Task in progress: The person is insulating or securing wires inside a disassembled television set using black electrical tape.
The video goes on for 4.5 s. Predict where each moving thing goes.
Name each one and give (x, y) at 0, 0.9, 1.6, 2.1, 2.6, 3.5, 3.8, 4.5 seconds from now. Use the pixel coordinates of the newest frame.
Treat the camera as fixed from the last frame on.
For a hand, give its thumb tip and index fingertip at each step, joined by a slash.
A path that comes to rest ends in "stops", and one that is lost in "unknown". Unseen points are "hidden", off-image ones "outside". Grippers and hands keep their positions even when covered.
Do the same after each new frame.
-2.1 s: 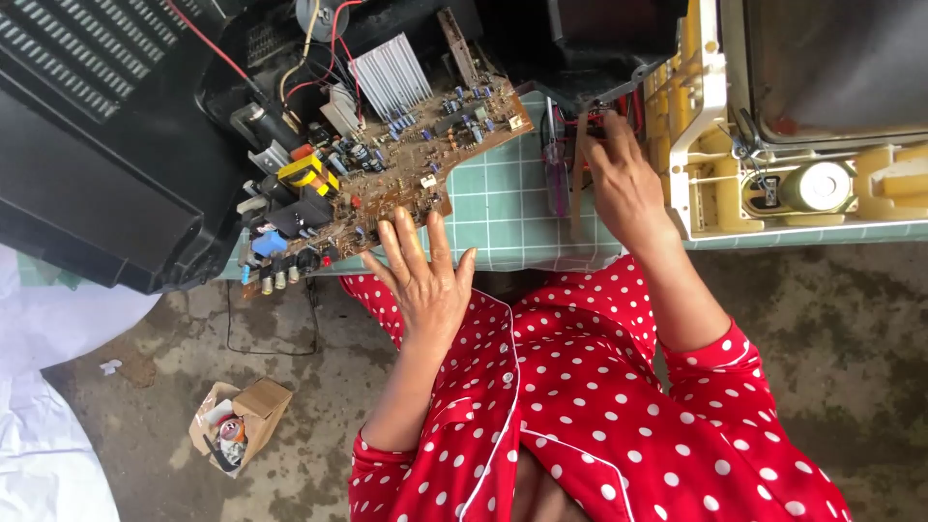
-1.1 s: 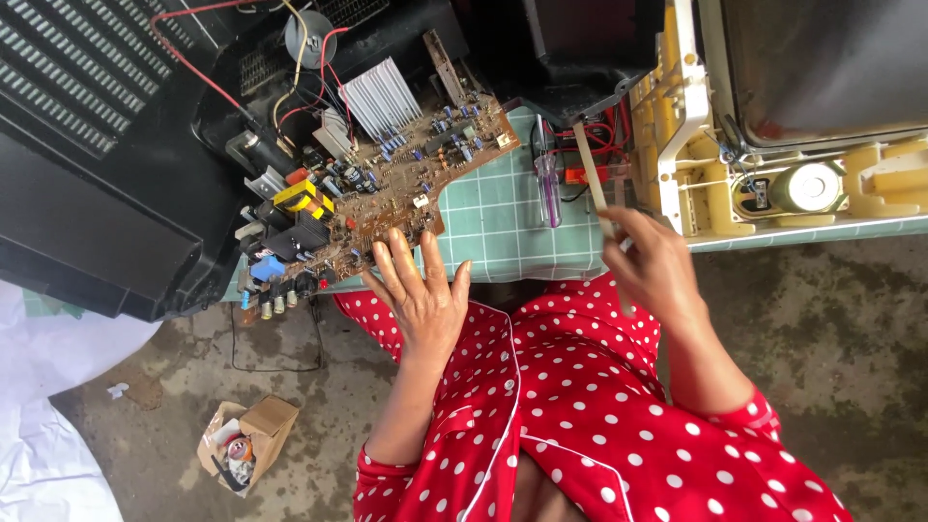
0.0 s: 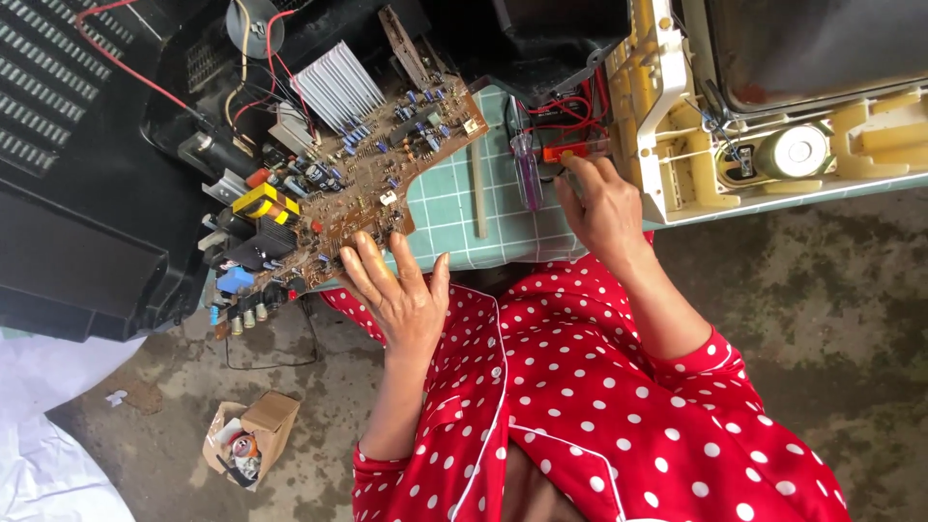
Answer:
white cable: (244, 58) (244, 58) outside outside outside outside outside outside
left hand: (447, 252)/(398, 229) (262, 249)/(213, 231) (262, 64)/(254, 51) (256, 48)/(278, 68) (183, 24)/(234, 60) (226, 76)/(240, 77) (211, 94)/(219, 76) (152, 108)/(147, 85)
right hand: (562, 182)/(563, 160) (418, 168)/(398, 157) (274, 50)/(266, 41) (261, 58)/(261, 45) (249, 80)/(243, 74) outside/(210, 26) (169, 75)/(162, 61) (288, 4)/(282, 7)

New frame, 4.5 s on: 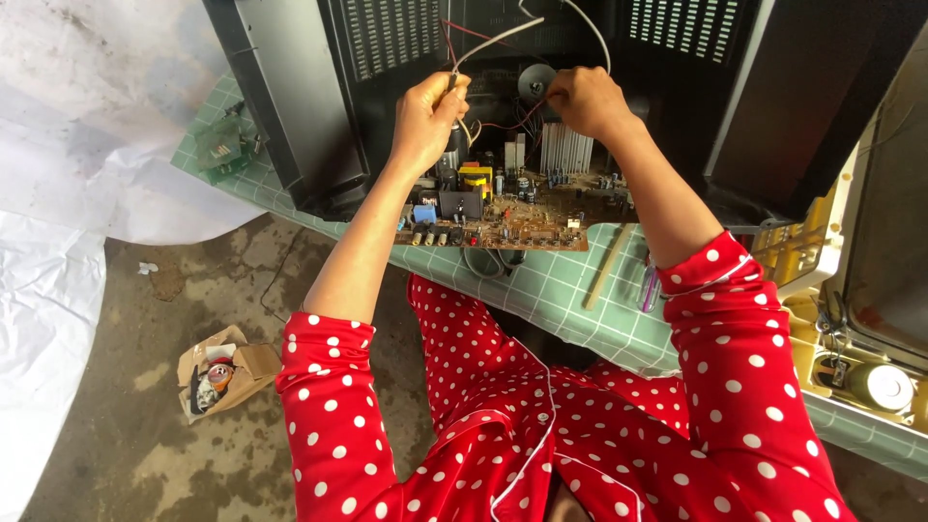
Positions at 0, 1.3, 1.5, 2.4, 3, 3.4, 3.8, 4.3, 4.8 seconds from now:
white cable: (522, 28) (658, 153) (590, 112) (573, 122) (550, 113) (545, 137) (538, 142) (544, 142) (626, 148)
left hand: (461, 95)/(468, 82) (511, 131)/(514, 135) (509, 131)/(505, 144) (507, 126)/(495, 151) (507, 124)/(509, 127) (509, 125)/(512, 125) (515, 124)/(511, 136) (522, 118)/(514, 139) (523, 133)/(517, 144)
right hand: (559, 98)/(552, 97) (551, 159)/(548, 145) (578, 195)/(576, 187) (590, 114)/(584, 88) (550, 118)/(550, 113) (534, 139)/(543, 142) (539, 116)/(566, 124) (538, 114)/(571, 124) (540, 106)/(562, 113)

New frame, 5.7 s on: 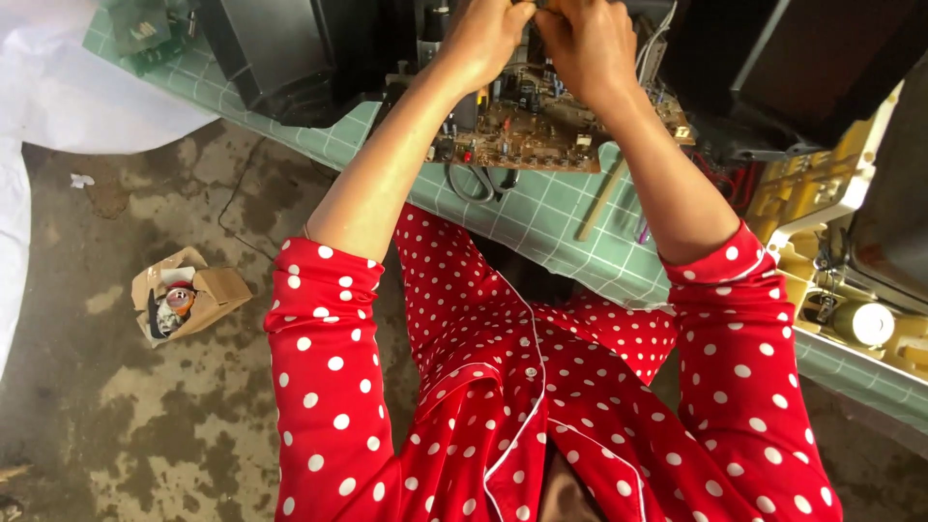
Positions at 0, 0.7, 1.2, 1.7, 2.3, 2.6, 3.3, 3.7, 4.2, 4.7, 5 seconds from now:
white cable: (648, 46) (573, 98) (581, 94) (576, 100) (601, 98) (600, 67) (588, 75) (564, 40) (651, 60) stops
black electrical tape roll: hidden hidden hidden hidden hidden hidden (559, 255) (595, 94) (555, 65) (530, 71) (529, 69)
left hand: (527, 8)/(520, 29) (519, 24)/(508, 34) (522, 25)/(513, 44) (516, 29)/(496, 53) (526, 29)/(510, 35) (511, 38)/(510, 39) (509, 38)/(514, 41) (520, 43)/(533, 36) (513, 11)/(521, 9) outside (509, 4)/outside
right hand: (546, 19)/(552, 21) (774, 104)/(770, 98) (630, 259)/(630, 256) (653, 244)/(663, 227) (605, 213)/(606, 210) (534, 165)/(548, 168) (568, 247)/(554, 232) (608, 82)/(607, 59) (563, 51)/(543, 28) (539, 55)/(511, 34) (534, 55)/(516, 42)

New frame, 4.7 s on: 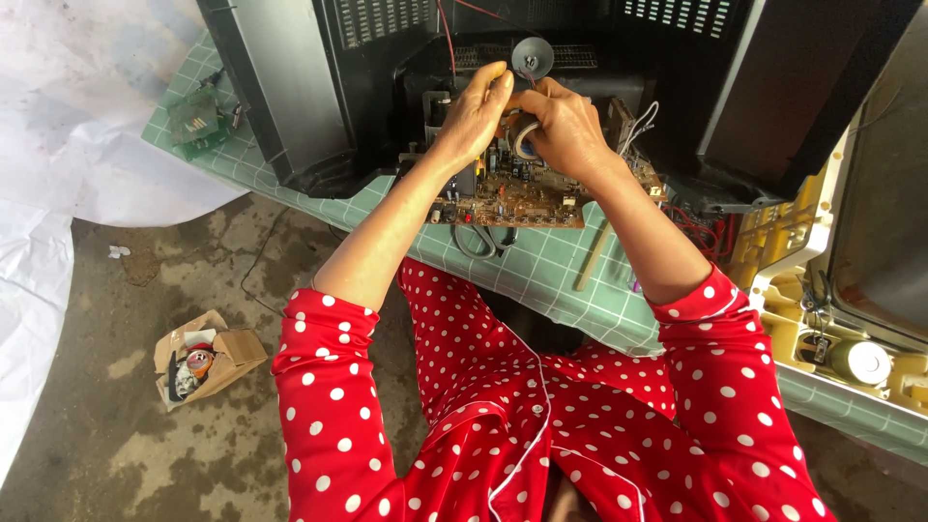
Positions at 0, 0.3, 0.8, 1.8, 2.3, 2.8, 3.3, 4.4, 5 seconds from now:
white cable: (632, 130) (631, 131) (630, 134) (630, 139) (634, 131) (637, 134) (596, 66) stops
black electrical tape roll: (526, 138) (525, 136) (535, 123) (539, 116) (560, 107) (561, 106) (538, 120) (525, 123) (543, 128)
left hand: (507, 79)/(503, 64) (507, 86)/(506, 65) (492, 119)/(504, 112) (494, 112)/(501, 115) (505, 123)/(513, 98) (506, 128)/(515, 124) (526, 128)/(532, 103) (511, 121)/(515, 106) (535, 145)/(539, 115)
right hand: (534, 125)/(510, 109) (530, 125)/(513, 115) (536, 113)/(524, 101) (539, 101)/(531, 94) (569, 111)/(555, 90) (558, 106)/(563, 81) (542, 124)/(543, 93) (530, 153)/(551, 98) (545, 139)/(545, 114)

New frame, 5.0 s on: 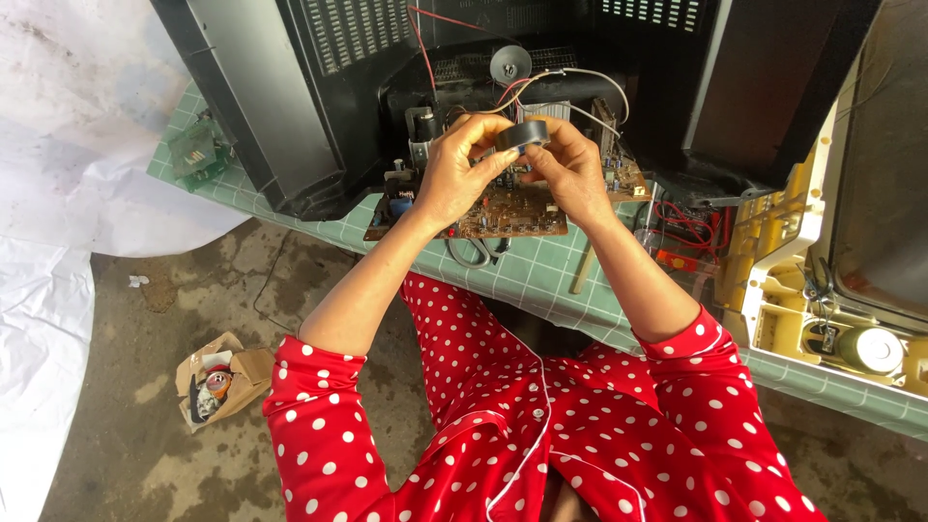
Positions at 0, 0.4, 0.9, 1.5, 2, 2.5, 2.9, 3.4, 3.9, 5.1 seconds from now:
black electrical tape roll: (522, 136) (548, 137) (531, 124) (534, 134) (527, 129) (512, 143) (508, 149) (510, 145) (516, 139) (546, 141)
left hand: (514, 154)/(515, 125) (525, 172)/(529, 132) (528, 155)/(537, 152) (513, 158)/(520, 120) (511, 162)/(522, 133) (507, 145)/(505, 113) (501, 144)/(507, 114) (499, 142)/(505, 123) (506, 144)/(503, 118) (535, 164)/(538, 147)
right hand: (527, 146)/(525, 121) (546, 134)/(531, 128) (549, 131)/(535, 141) (559, 119)/(547, 141) (546, 133)/(532, 140) (510, 172)/(517, 159) (506, 182)/(512, 162) (508, 178)/(515, 160) (526, 160)/(528, 138) (542, 148)/(529, 142)

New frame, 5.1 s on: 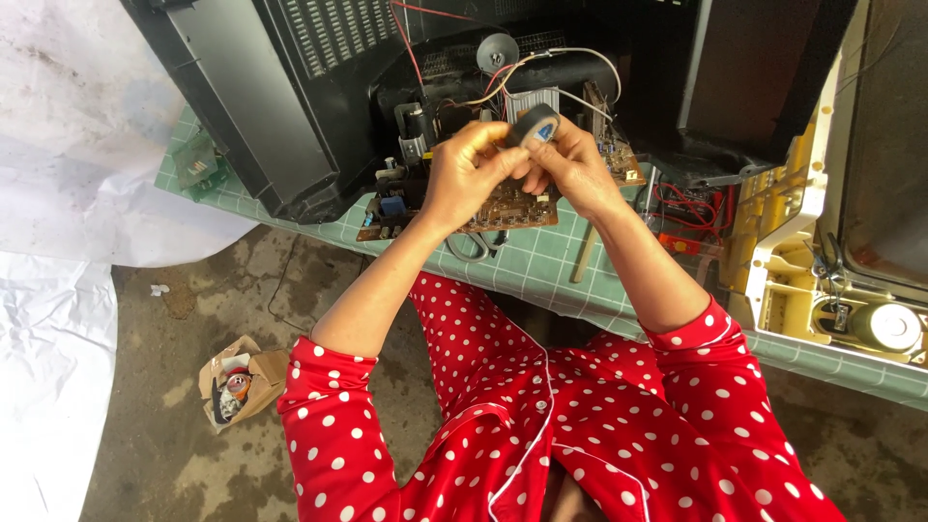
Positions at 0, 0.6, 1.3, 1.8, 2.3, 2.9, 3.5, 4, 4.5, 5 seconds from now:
black electrical tape roll: (534, 129) (519, 132) (516, 128) (508, 136) (511, 138) (525, 142) (527, 141) (535, 145) (535, 147) (531, 131)
left hand: (523, 154)/(524, 135) (499, 130)/(501, 108) (501, 143)/(500, 117) (496, 144)/(495, 106) (494, 147)/(501, 113) (518, 156)/(508, 102) (517, 155)/(516, 116) (524, 162)/(527, 142) (514, 163)/(522, 148) (523, 163)/(524, 147)
right hand: (531, 136)/(518, 131) (546, 126)/(534, 103) (540, 135)/(543, 94) (521, 164)/(525, 124) (521, 159)/(524, 127) (529, 149)/(525, 118) (530, 149)/(534, 123) (532, 140)/(534, 121) (531, 140)/(532, 126) (537, 139)/(547, 97)

